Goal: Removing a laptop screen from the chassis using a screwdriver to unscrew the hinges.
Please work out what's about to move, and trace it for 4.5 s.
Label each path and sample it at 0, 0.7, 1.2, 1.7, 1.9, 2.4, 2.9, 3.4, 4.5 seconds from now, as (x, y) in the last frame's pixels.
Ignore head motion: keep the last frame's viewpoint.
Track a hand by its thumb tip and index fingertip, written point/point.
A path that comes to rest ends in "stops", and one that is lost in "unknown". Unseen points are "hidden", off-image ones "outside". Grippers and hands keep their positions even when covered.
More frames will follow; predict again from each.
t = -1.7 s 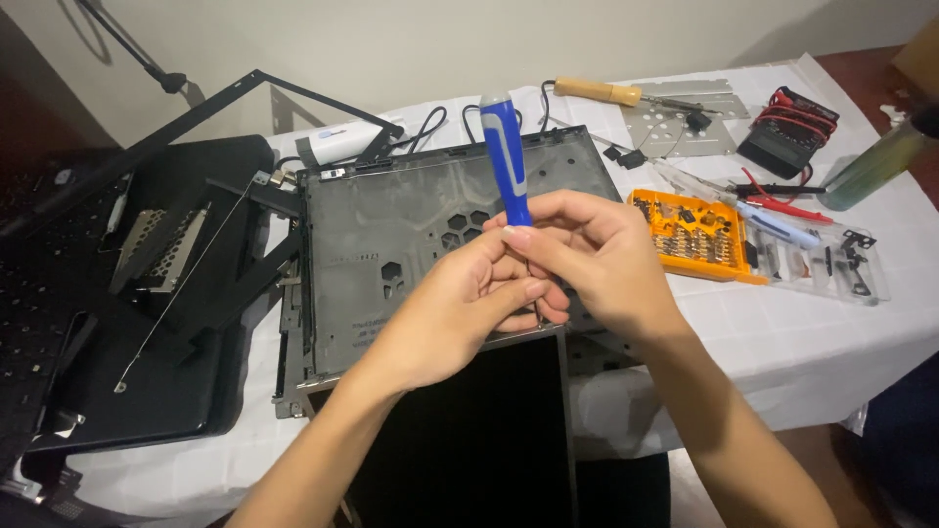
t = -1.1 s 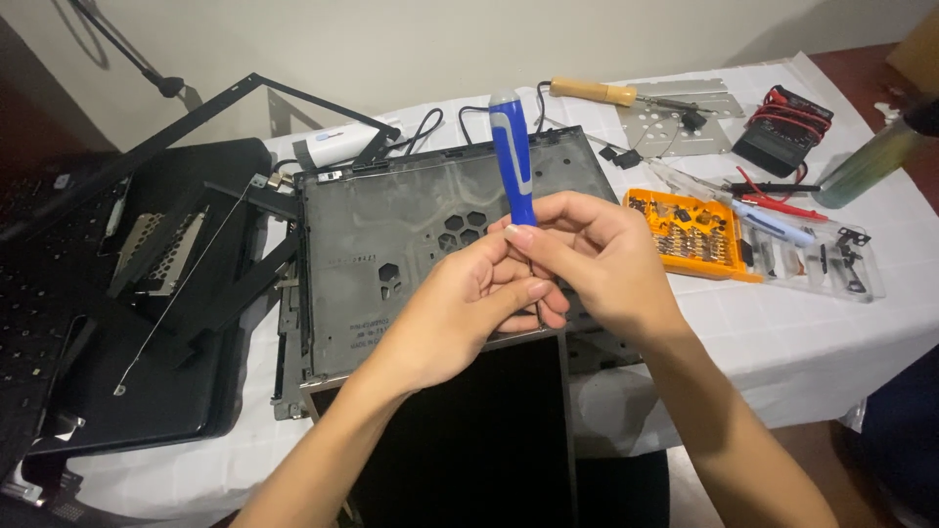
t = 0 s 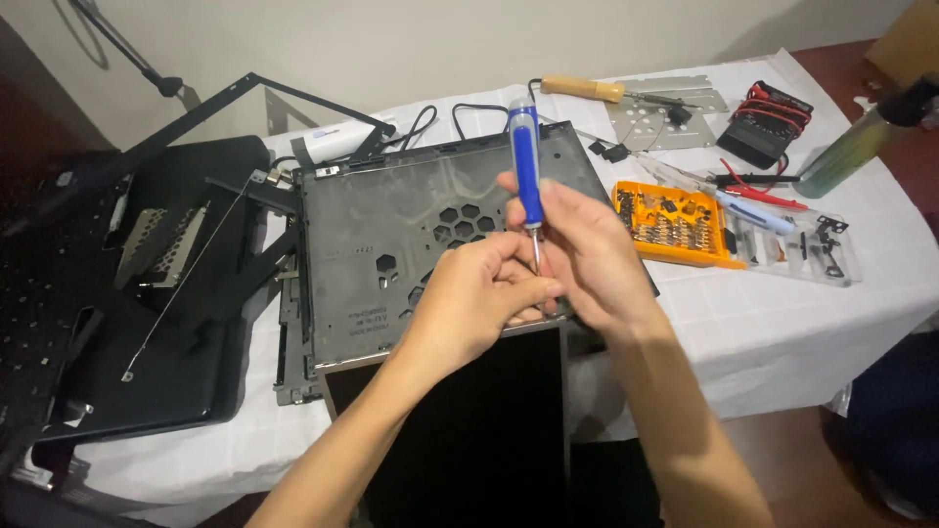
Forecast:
blue and grey screwdriver: (530, 198) (552, 185) (544, 194) (554, 190) (572, 184) (550, 201) (559, 198) (565, 194) (557, 193)
left hand: (558, 291)/(553, 277) (565, 299)/(543, 298) (572, 298)/(531, 301) (558, 293)/(556, 278) (557, 292)/(557, 286) (557, 293)/(553, 291) (570, 306)/(553, 297) (575, 305)/(550, 305) (570, 309)/(545, 313)
right hand: (544, 185)/(509, 182) (564, 84)/(534, 128) (556, 113)/(526, 112) (575, 130)/(523, 111) (613, 121)/(548, 135) (558, 105)/(535, 93) (593, 80)/(534, 122) (585, 95)/(571, 115) (568, 82)/(538, 123)

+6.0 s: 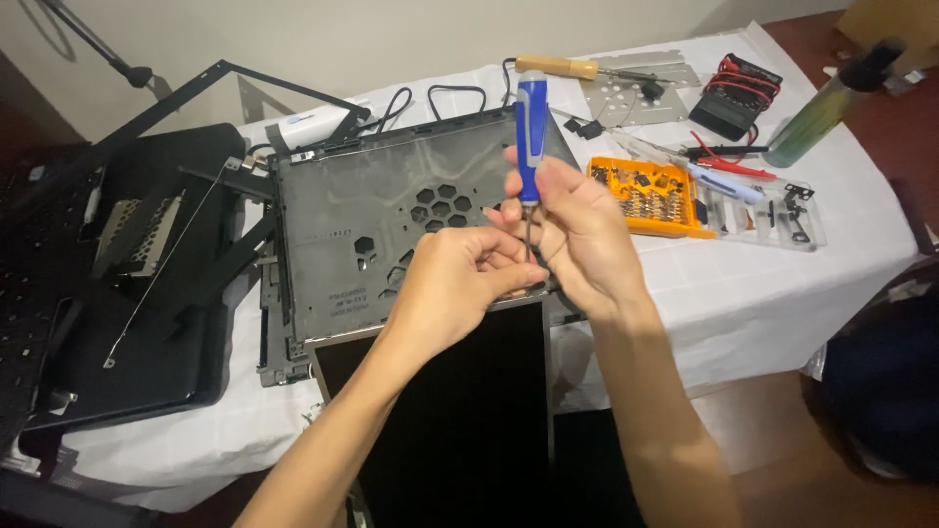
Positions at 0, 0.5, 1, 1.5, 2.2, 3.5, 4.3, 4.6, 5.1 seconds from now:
left hand: (543, 276)/(529, 277) (540, 277)/(528, 283) (545, 278)/(521, 289) (549, 279)/(513, 292) (548, 283)/(509, 301) (551, 285)/(513, 304) (544, 278)/(541, 272) (542, 273)/(536, 277) (541, 275)/(534, 284)
right hand: (537, 174)/(506, 155) (512, 64)/(492, 75) (506, 75)/(502, 96) (539, 77)/(541, 84) (488, 73)/(502, 96) (571, 51)/(519, 88) (517, 76)/(509, 107) (518, 66)/(503, 108) (524, 63)/(540, 90)

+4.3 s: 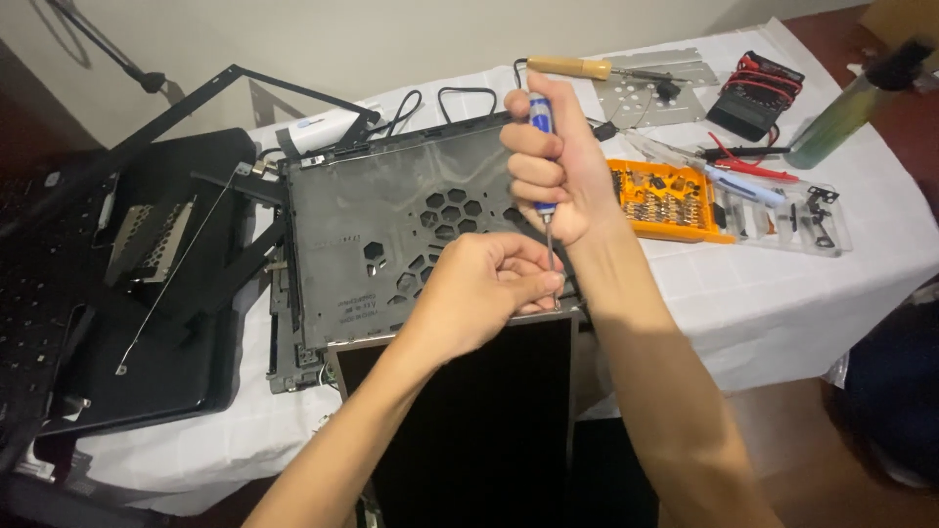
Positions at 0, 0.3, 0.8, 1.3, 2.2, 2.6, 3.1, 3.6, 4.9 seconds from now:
left hand: (559, 283)/(556, 277) (558, 278)/(551, 283) (557, 280)/(549, 290) (557, 278)/(544, 288) (557, 279)/(539, 291) (558, 279)/(542, 290) (553, 279)/(537, 292) stops
right hand: (533, 76)/(525, 108) (535, 65)/(520, 109) (541, 62)/(558, 90) (535, 65)/(505, 88) (541, 68)/(513, 96) (537, 67)/(514, 101) (545, 72)/(516, 97) (535, 71)/(499, 104) (530, 63)/(491, 101)

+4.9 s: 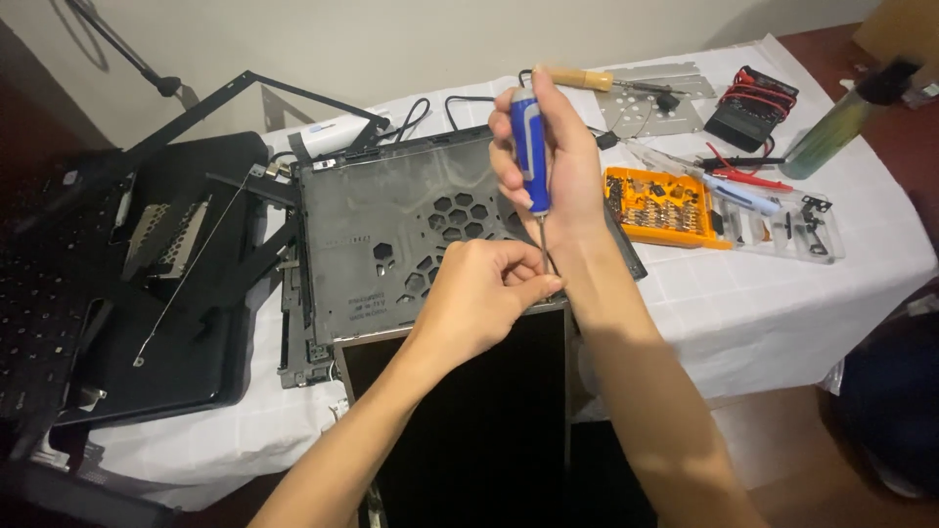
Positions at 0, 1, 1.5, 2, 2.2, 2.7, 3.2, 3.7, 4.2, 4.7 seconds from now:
left hand: (559, 284)/(544, 296) (558, 271)/(545, 278) (562, 268)/(553, 270) (554, 267)/(552, 263) (550, 271)/(550, 256) (545, 266)/(544, 252) (539, 249)/(541, 237) (533, 250)/(538, 240) (539, 257)/(542, 250) (548, 266)/(543, 261)
right hand: (539, 74)/(501, 108) (511, 121)/(501, 86) (531, 135)/(510, 107) (522, 179)/(526, 147) (532, 174)/(533, 142) (546, 310)/(537, 253) (537, 302)/(529, 252) (548, 291)/(536, 245) (551, 236)/(533, 239) (507, 158)/(498, 154)

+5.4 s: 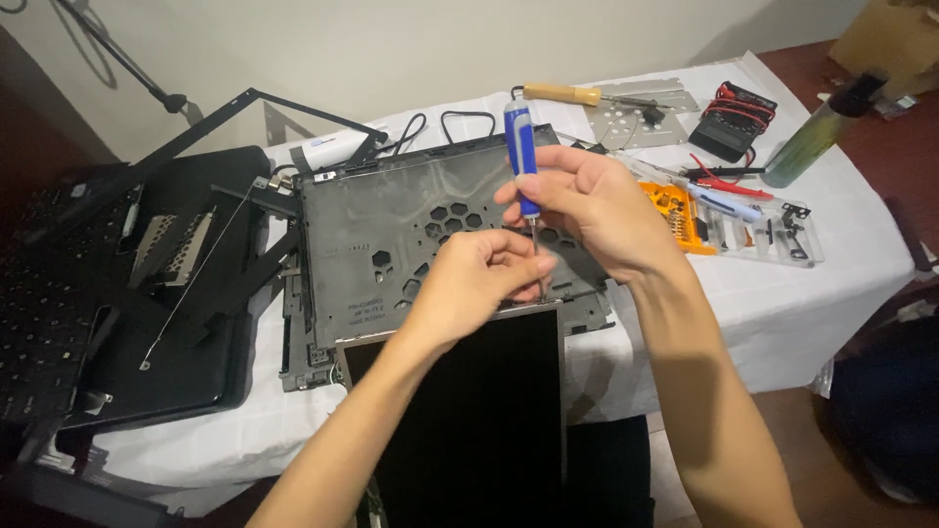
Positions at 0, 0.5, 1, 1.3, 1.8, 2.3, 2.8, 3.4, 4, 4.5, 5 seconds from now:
left hand: (548, 268)/(543, 260) (547, 276)/(541, 267) (551, 279)/(542, 275) (551, 276)/(551, 259) (547, 282)/(546, 272) (545, 288)/(544, 281) (555, 288)/(540, 288) (561, 288)/(535, 296) (562, 278)/(558, 282) (563, 277)/(554, 286) (559, 279)/(550, 282)
right hand: (521, 182)/(507, 163) (518, 204)/(516, 177) (511, 207)/(509, 204) (534, 194)/(519, 202) (520, 150)/(499, 161) (509, 148)/(482, 159) (538, 117)/(504, 158) (516, 93)/(489, 147) (517, 110)/(516, 131) (527, 109)/(533, 122) (524, 105)/(503, 113)

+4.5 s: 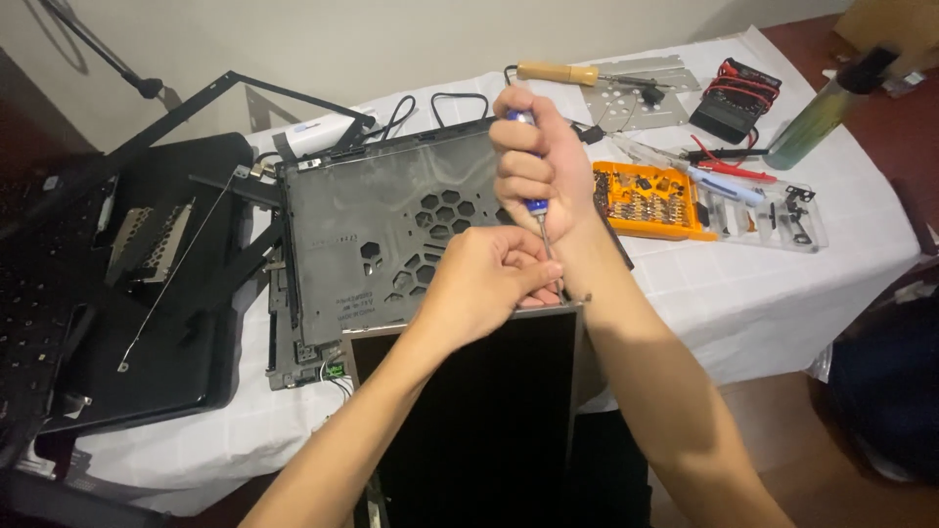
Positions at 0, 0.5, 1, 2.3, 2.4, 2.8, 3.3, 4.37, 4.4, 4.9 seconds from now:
blue and grey screwdriver: (533, 186) (537, 182) (538, 181) (525, 178) (521, 178) (501, 174) (499, 173) (482, 193) (482, 193) (456, 194)
black laptop screen panel: (468, 419) (468, 419) (468, 419) (466, 424) (466, 423) (463, 426) (460, 425) (451, 425) (448, 427) (433, 427)
left hand: (562, 269)/(553, 278) (557, 271)/(548, 274) (561, 274)/(550, 275) (554, 268)/(547, 263) (550, 267)/(544, 264) (538, 257)/(534, 255) (532, 253)/(530, 250) (505, 276)/(500, 280) (502, 278)/(497, 282) (475, 280)/(468, 285)
right hand: (523, 90)/(530, 104) (519, 85)/(497, 95) (524, 67)/(521, 103) (548, 313)/(542, 260) (548, 307)/(542, 260) (542, 300)/(533, 259) (541, 290)/(530, 255) (551, 298)/(537, 270) (555, 293)/(541, 265) (541, 297)/(523, 281)

